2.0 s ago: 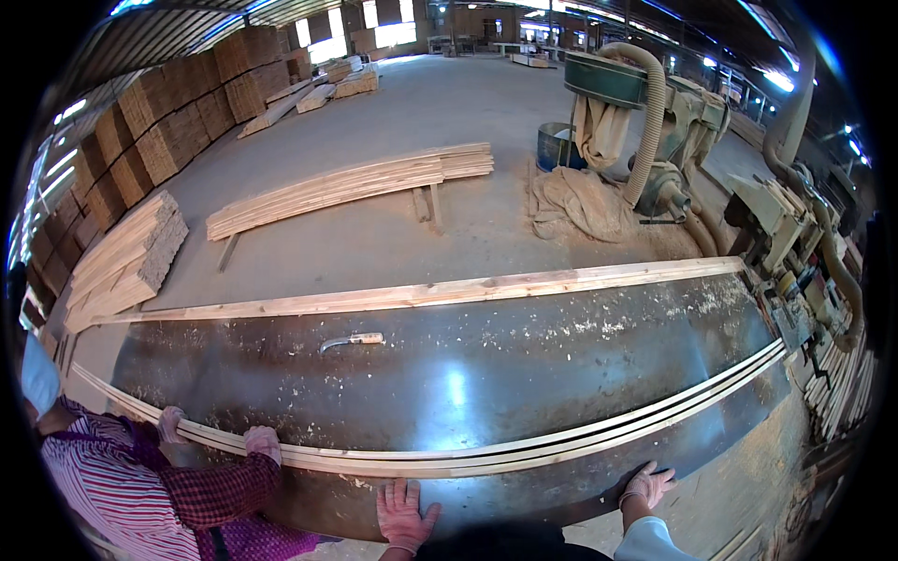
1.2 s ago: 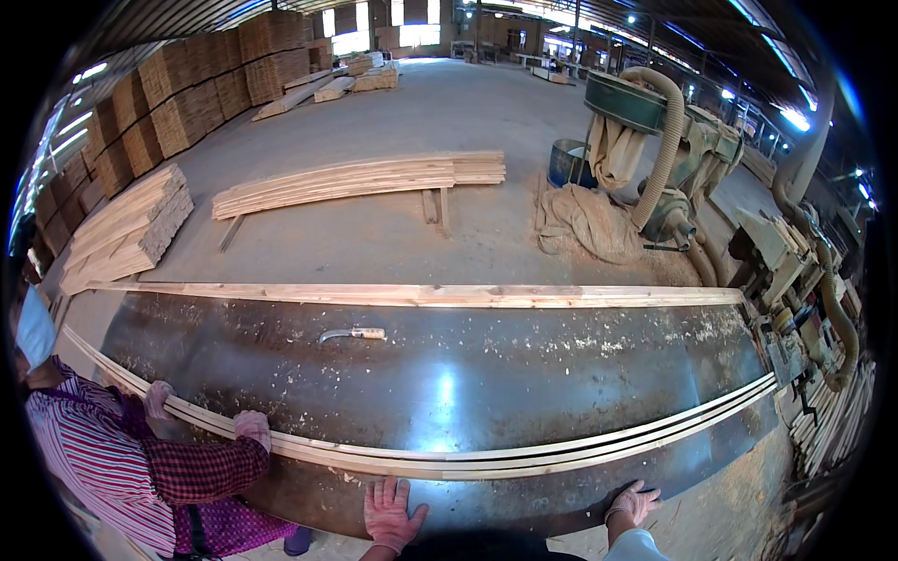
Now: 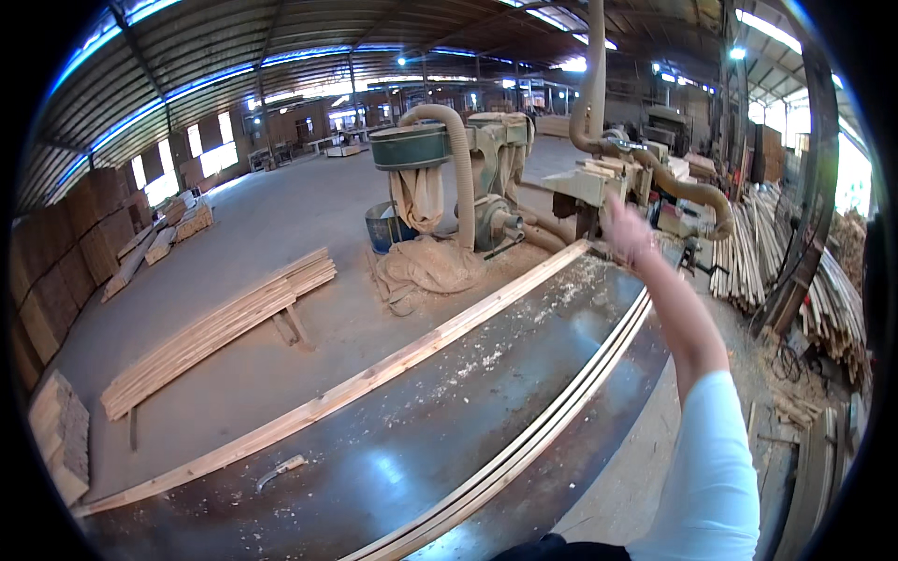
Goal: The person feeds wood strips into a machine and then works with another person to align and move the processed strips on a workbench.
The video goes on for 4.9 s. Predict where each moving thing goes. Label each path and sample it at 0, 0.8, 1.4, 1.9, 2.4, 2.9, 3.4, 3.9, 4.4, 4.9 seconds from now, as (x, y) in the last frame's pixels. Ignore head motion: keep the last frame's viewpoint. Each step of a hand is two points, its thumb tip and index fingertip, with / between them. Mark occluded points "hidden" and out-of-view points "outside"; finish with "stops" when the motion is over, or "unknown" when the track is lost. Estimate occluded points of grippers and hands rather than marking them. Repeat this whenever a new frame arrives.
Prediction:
right hand: (609, 218)/(614, 198) (600, 441)/(625, 430) stops

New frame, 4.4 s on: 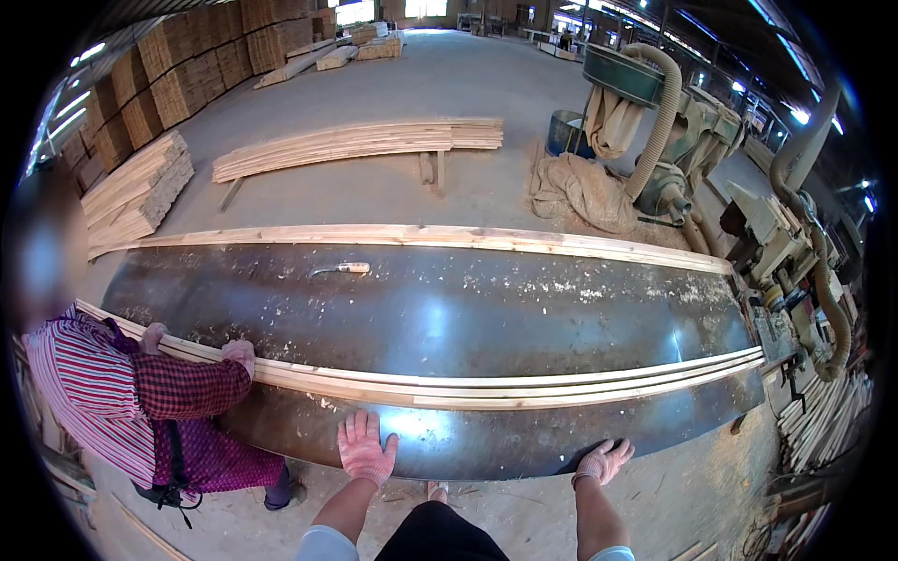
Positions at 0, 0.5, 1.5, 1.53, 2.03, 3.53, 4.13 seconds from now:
right hand: (614, 441)/(628, 440) (613, 443)/(629, 440) (679, 423)/(682, 428) (705, 410)/(708, 416) (805, 333)/(807, 352) (592, 431)/(611, 427) (591, 435)/(610, 431)

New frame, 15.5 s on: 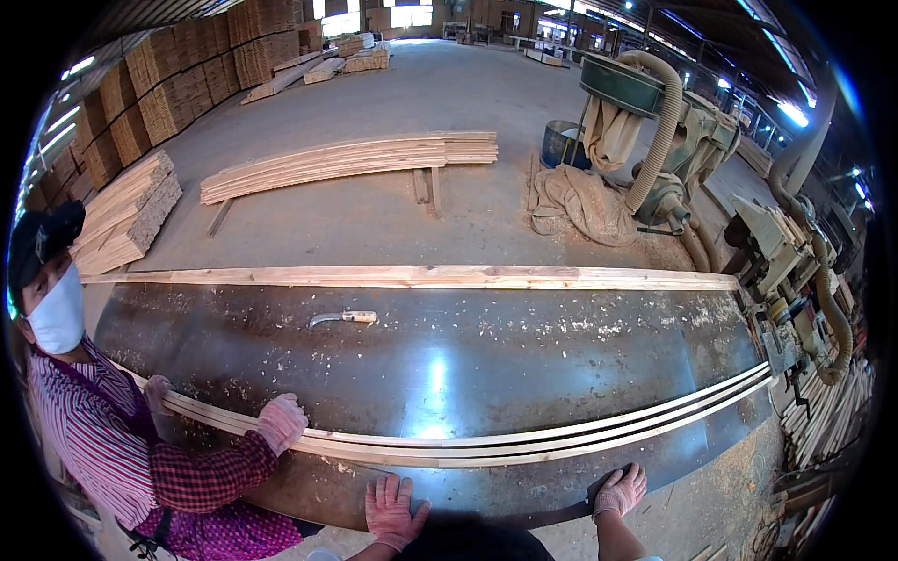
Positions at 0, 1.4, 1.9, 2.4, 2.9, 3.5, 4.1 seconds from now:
left hand: (429, 507)/(407, 481) (440, 487)/(413, 466) (438, 489)/(413, 468) (434, 502)/(411, 476) (474, 528)/(482, 501) (469, 515)/(497, 507) (473, 513)/(497, 506)

